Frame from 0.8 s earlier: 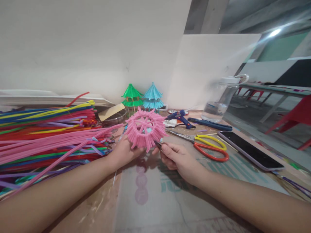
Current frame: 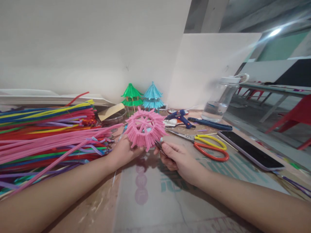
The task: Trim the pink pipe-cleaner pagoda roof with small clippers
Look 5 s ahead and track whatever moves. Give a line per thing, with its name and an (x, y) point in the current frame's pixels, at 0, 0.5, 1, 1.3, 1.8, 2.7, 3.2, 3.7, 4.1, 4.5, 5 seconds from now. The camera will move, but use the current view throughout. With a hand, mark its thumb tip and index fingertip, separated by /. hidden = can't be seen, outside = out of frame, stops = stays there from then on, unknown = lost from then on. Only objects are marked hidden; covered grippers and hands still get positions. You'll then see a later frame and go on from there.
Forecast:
small black clippers: (159, 146) (158, 145) (157, 145) (157, 144) (166, 156) (160, 146) stops
left hand: (143, 144)/(144, 145) (143, 143)/(142, 146) (143, 142)/(143, 141) (143, 142)/(144, 142) (143, 143)/(143, 146) (147, 143)/(146, 142) (147, 142)/(147, 136) stops
right hand: (160, 143)/(157, 155) (160, 144)/(156, 155) (158, 144)/(156, 156) (158, 144)/(156, 153) (148, 158)/(156, 162) (160, 143)/(158, 157) stops

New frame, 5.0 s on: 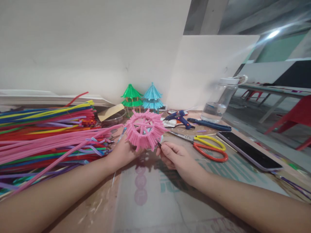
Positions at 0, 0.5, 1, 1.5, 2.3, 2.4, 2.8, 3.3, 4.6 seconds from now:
left hand: (146, 143)/(148, 137) (146, 142)/(148, 139) (146, 142)/(148, 139) (146, 142)/(147, 140) (146, 145)/(146, 145) (147, 145)/(148, 143) (148, 144)/(147, 141) (147, 143)/(147, 138) (147, 144)/(148, 137)

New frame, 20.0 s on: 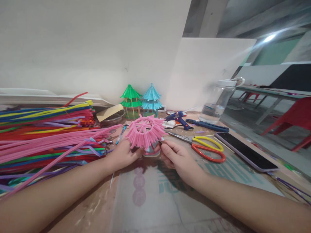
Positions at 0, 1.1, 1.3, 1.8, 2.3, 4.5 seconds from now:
small black clippers: (160, 144) (159, 145) (159, 145) (159, 145) (159, 145) (144, 170)
right hand: (158, 143)/(163, 154) (160, 143)/(156, 153) (159, 143)/(156, 154) (159, 145)/(158, 155) (159, 144)/(156, 153) (144, 177)/(137, 169)

